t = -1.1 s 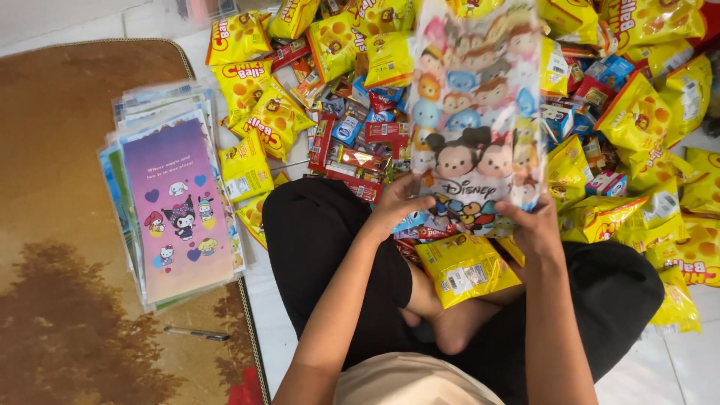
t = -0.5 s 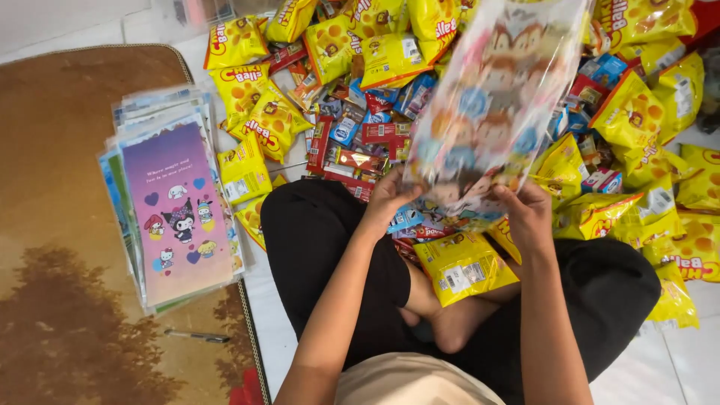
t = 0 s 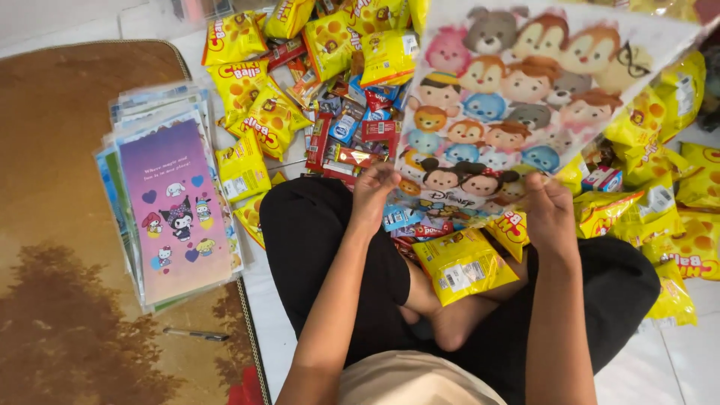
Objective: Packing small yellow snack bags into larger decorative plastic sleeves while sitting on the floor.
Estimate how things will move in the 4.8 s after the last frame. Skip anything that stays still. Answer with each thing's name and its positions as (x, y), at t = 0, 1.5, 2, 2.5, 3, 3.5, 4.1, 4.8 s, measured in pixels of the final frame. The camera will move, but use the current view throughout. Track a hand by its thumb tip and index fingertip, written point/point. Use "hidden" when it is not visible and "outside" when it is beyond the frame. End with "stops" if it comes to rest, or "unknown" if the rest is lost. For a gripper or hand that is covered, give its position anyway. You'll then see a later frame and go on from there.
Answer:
Disney Tsum Tsum plastic sleeve: (512, 113) (484, 115) (486, 131) (489, 132) (492, 178) (490, 186) (549, 179) (527, 196)
yellow Chiki Balls snack bag: (510, 231) (510, 231) (510, 231) (510, 231) (510, 231) (510, 231) (510, 231) (494, 242)
left hand: (403, 175)/(397, 170) (431, 197)/(424, 186) (440, 191)/(439, 177) (442, 210)/(439, 191) (437, 212)/(429, 187) (483, 211)/(465, 128) (539, 207)/(545, 171) (483, 117)/(397, 166)
right hand: (540, 181)/(525, 197) (482, 212)/(513, 180) unknown

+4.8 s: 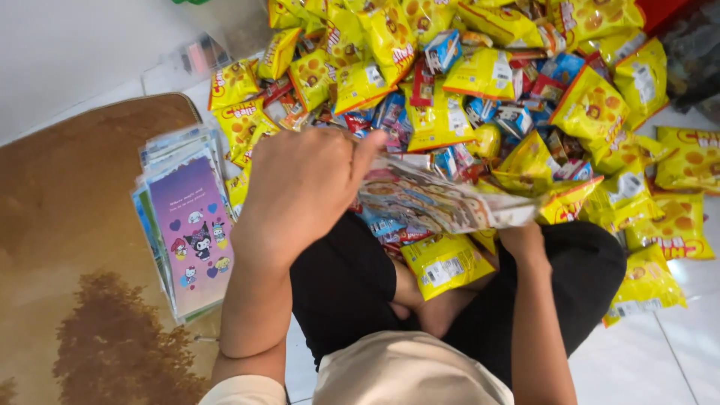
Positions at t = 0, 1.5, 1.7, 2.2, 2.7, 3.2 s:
Disney Tsum Tsum plastic sleeve: (433, 197) (412, 254) (384, 192) (419, 189) (433, 165) (482, 116)
yellow Chiki Balls snack bag: (486, 234) (460, 205) (487, 206) (410, 204) (440, 176) hidden
left hand: (386, 141)/(333, 183) (377, 189)/(411, 148) (347, 183)/(400, 147) (342, 173)/(397, 143) (355, 132)/(342, 93) (436, 182)/(432, 163)
right hand: (501, 233)/(509, 208) (476, 251)/(541, 187) (479, 234)/(544, 185) (467, 235)/(490, 168) (446, 200)/(453, 189) (485, 158)/(502, 152)

